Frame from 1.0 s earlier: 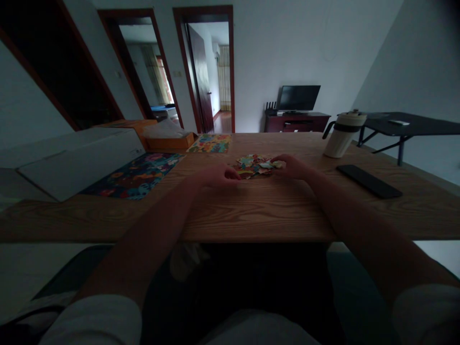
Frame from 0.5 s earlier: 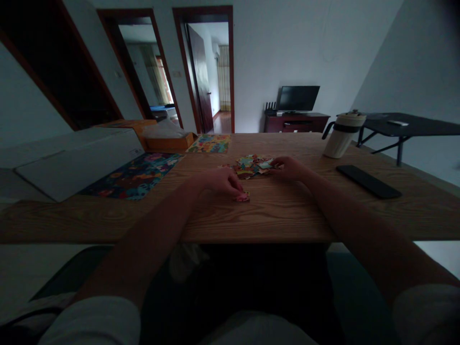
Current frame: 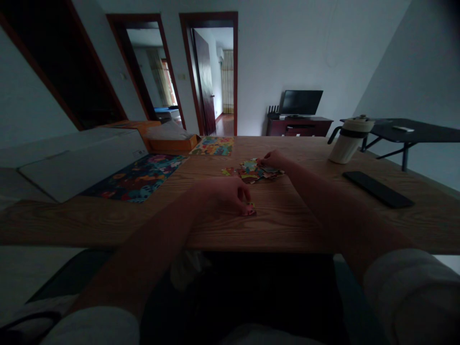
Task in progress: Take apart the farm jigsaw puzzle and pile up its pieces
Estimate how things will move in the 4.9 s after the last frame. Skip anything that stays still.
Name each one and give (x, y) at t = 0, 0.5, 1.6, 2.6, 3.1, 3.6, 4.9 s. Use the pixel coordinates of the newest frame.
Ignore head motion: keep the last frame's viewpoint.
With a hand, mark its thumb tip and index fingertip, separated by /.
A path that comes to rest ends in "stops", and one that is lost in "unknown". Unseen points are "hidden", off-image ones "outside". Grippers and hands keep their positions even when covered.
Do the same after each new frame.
pink puzzle piece: (249, 209) (246, 208) (246, 208) (228, 198) hidden hidden hidden
green-backed puzzle piece: hidden hidden hidden hidden (278, 167) (285, 158) hidden
left hand: (246, 211)/(247, 202) (242, 171)/(241, 165) (238, 179)/(238, 174) (228, 205)/(226, 196) (221, 183)/(220, 180) (226, 179)/(224, 178) unknown
right hand: (258, 161)/(264, 164) (262, 152)/(269, 153) (281, 178)/(273, 169) (275, 175)/(272, 167) (283, 171)/(281, 169) (290, 159)/(290, 160) (269, 180)/(262, 175)

